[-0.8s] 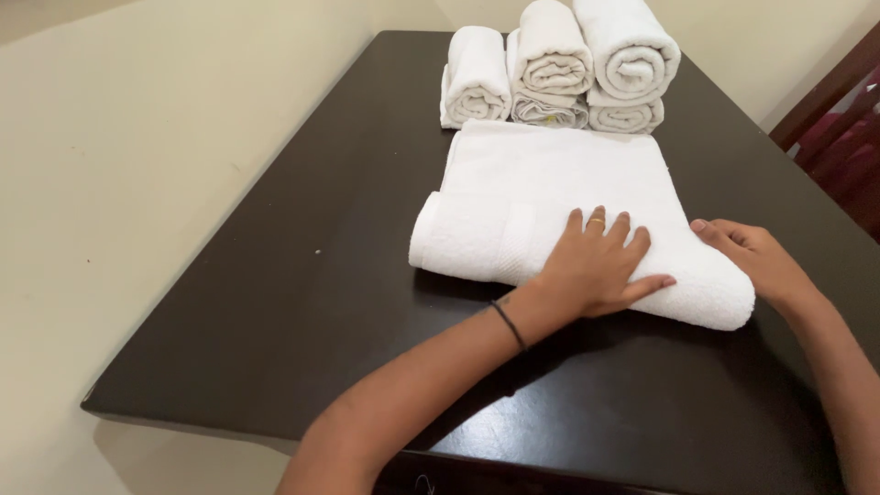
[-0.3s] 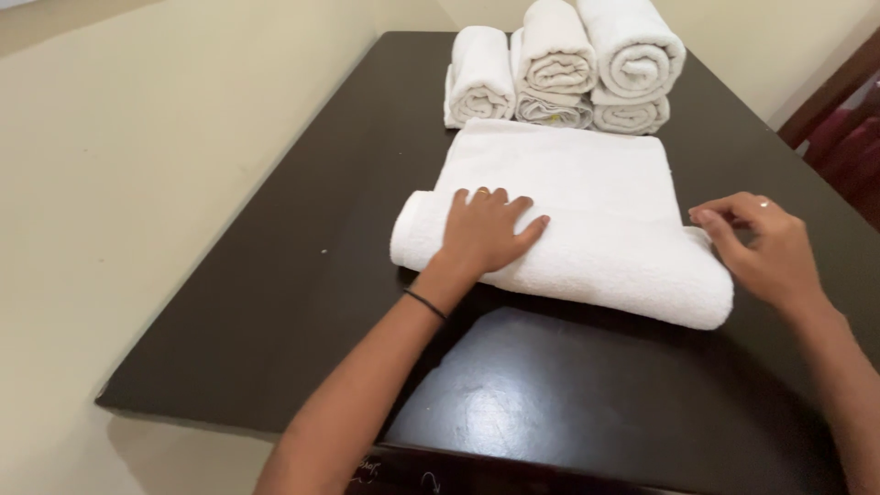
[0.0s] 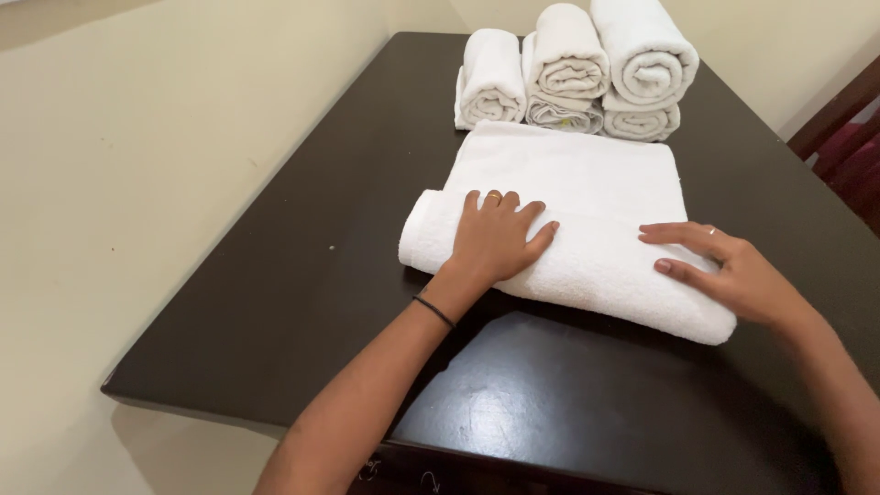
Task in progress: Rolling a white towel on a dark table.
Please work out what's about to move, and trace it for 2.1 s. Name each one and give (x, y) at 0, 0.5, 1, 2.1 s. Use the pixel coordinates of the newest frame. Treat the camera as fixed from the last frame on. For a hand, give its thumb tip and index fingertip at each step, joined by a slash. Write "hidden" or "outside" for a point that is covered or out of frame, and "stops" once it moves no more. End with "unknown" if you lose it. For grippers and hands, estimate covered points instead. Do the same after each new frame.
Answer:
left hand: (551, 227)/(538, 206) (477, 191)/(463, 197) (473, 194)/(453, 215) (476, 196)/(457, 216)
right hand: (655, 263)/(645, 239) (658, 258)/(653, 242) (661, 243)/(670, 241) (657, 246)/(648, 240)

